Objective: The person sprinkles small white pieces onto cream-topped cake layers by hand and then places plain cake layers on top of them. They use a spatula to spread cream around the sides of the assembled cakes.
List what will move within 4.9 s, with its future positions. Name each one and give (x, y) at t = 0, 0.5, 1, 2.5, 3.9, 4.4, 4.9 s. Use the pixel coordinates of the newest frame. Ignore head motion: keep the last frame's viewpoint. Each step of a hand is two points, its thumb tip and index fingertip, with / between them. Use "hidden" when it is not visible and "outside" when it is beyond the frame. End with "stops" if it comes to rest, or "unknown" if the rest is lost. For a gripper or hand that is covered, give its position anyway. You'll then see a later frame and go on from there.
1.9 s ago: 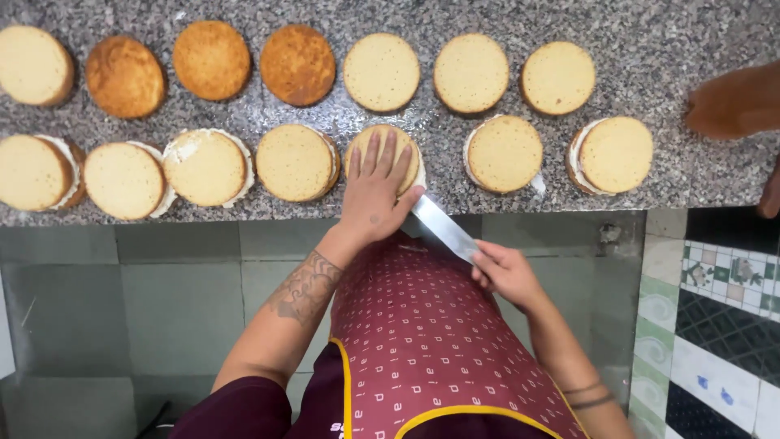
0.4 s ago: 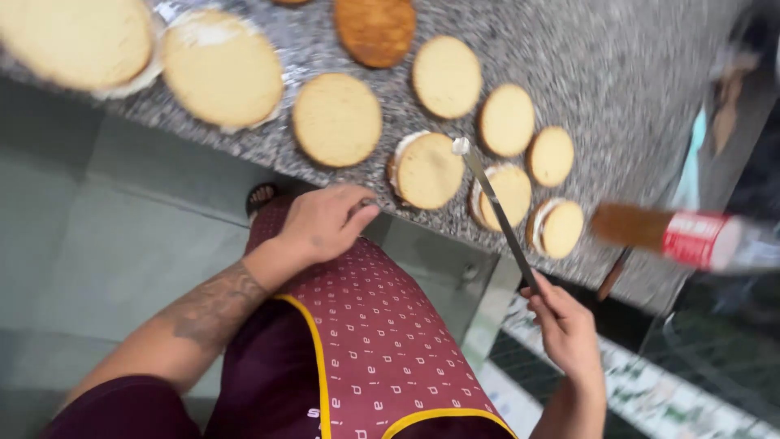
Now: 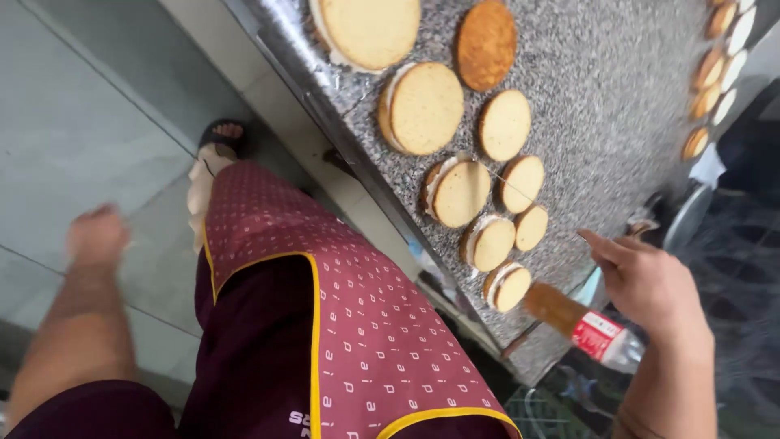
long metal icing spatula with black handle: (563, 222) (571, 187) (557, 276) (457, 375) (609, 319) (603, 328) (471, 283)
left hand: (123, 228)/(116, 218) (148, 217)/(157, 219) (147, 257)/(163, 262) (344, 201)/(327, 199) (232, 196)/(216, 204) (239, 188)/(229, 192) (352, 184)/(342, 163)
right hand: (605, 263)/(584, 232) (619, 202)/(587, 180) (587, 290)/(550, 272) (441, 392)/(450, 388) (629, 339)/(611, 317) (632, 372)/(621, 345) (464, 318)/(457, 316)

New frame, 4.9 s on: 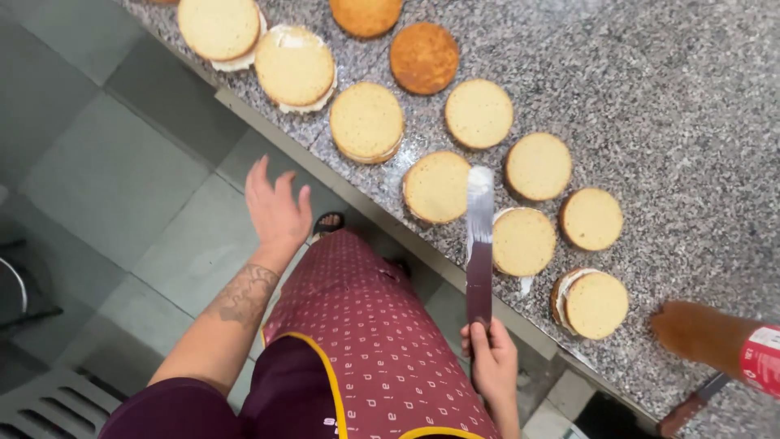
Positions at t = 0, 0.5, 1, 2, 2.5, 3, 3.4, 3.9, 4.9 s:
long metal icing spatula with black handle: (480, 283) (510, 227) (442, 131) outside outside outside outside outside outside
left hand: (307, 192)/(293, 177) (381, 146)/(392, 104) (371, 142)/(385, 99) (215, 123)/(227, 125) (174, 123)/(186, 128) (164, 144)/(176, 147) (145, 155)/(156, 153) (182, 40)/outside outside
right hand: (478, 325)/(472, 324) (520, 272)/(519, 265) (455, 152)/(450, 124) outside outside outside outside outside outside

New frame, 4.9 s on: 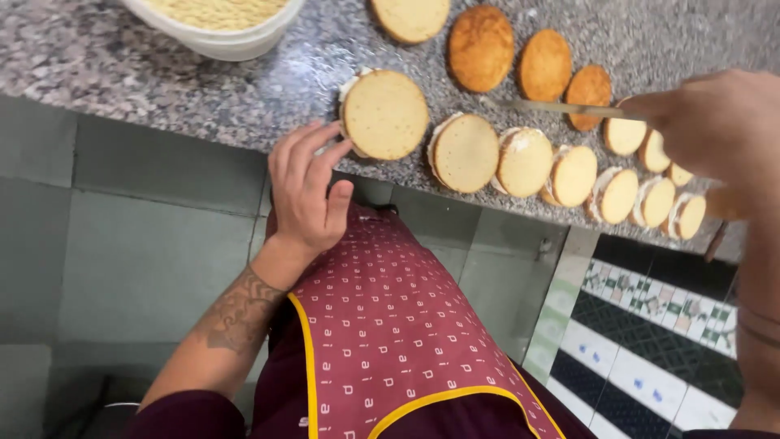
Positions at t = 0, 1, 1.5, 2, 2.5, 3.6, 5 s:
long metal icing spatula with black handle: (622, 112) (638, 130) (561, 125) (436, 26) (412, 152) (441, 103) hidden
left hand: (350, 183)/(347, 145) (443, 186)/(448, 130) (418, 183)/(413, 131) (174, 181)/(184, 182) (197, 180)/(225, 179) (169, 211)/(181, 220) (380, 258)/(364, 247)
right hand: (660, 125)/(626, 112) (660, 143)/(611, 112) (581, 127)/(541, 113) (481, 5)/(436, 20) (422, 191)/(404, 158) (511, 78)/(445, 99) unknown

